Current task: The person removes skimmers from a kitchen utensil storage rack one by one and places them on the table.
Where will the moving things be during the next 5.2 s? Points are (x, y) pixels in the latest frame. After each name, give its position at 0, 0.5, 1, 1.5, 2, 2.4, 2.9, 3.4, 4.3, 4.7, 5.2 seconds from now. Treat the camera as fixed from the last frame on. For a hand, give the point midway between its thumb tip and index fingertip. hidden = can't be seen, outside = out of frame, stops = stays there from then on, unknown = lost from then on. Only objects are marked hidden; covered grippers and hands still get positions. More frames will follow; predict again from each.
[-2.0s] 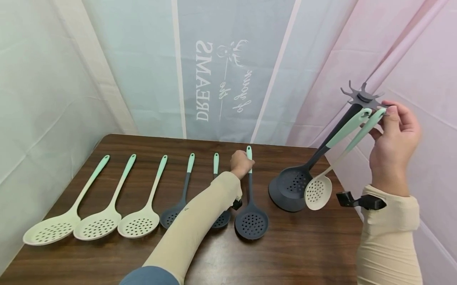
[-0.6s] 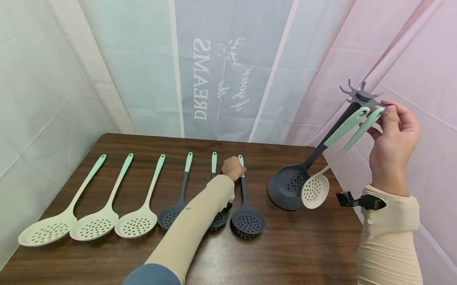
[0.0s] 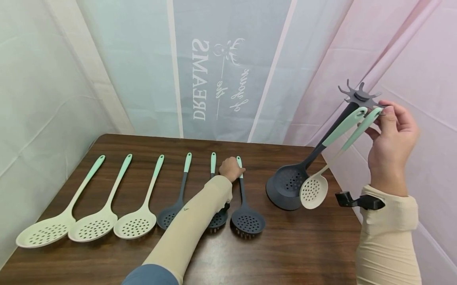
cream skimmer with mint handle: (333, 161) (333, 161) (333, 161) (333, 161) (333, 161) (333, 161) (336, 159) (337, 157) (343, 157) (351, 162) (357, 173)
left hand: (245, 171) (245, 147) (269, 127) (308, 105) (343, 90) (348, 89) (352, 94) (353, 97) (357, 106) (360, 108) (365, 112)
right hand: (388, 101) (388, 102) (390, 108) (388, 124) (371, 140) (357, 143) (349, 144) (350, 143) (358, 143) (363, 146) (363, 155)

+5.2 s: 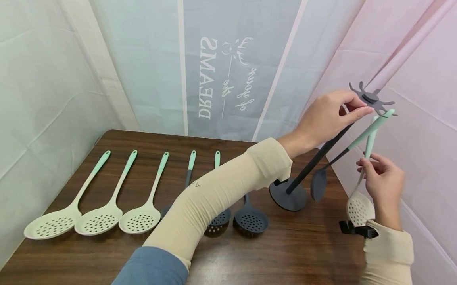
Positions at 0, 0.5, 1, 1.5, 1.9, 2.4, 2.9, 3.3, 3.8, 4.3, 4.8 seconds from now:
cream skimmer with mint handle: (363, 174) (366, 185) (364, 196) (359, 209) (357, 214) (356, 217) stops
right hand: (370, 156) (368, 171) (364, 182) (356, 189) (353, 195) (351, 199) (352, 206) (353, 205) (352, 206) (350, 204) (354, 201)

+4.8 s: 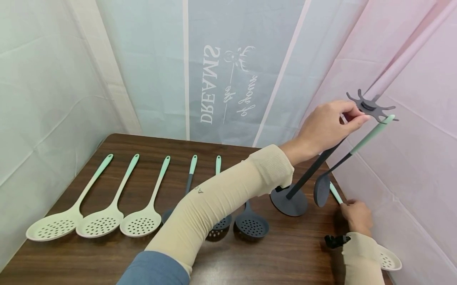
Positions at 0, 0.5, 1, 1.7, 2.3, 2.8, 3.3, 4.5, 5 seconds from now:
dark gray skimmer with mint handle: (345, 158) (345, 158) (345, 158) (345, 158) (345, 158) (346, 159) (344, 159) (350, 161) (353, 162)
right hand: (353, 206) (356, 192) (359, 180) (364, 161) (369, 152) (361, 149) (354, 148) (363, 148) (367, 149)

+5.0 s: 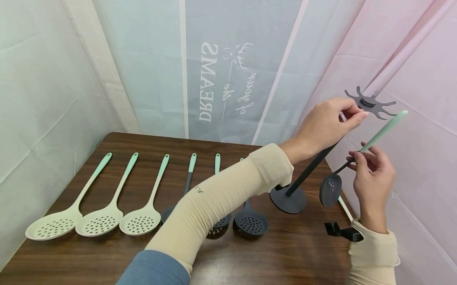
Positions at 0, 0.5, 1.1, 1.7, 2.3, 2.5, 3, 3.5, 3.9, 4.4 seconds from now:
dark gray skimmer with mint handle: (352, 160) (358, 162) (357, 167) (350, 173) (342, 187) (338, 191) (335, 196) (331, 198) (330, 199) (327, 202)
right hand: (365, 146) (371, 149) (370, 153) (360, 161) (348, 174) (344, 179) (338, 182) (332, 184) (329, 184) (327, 189)

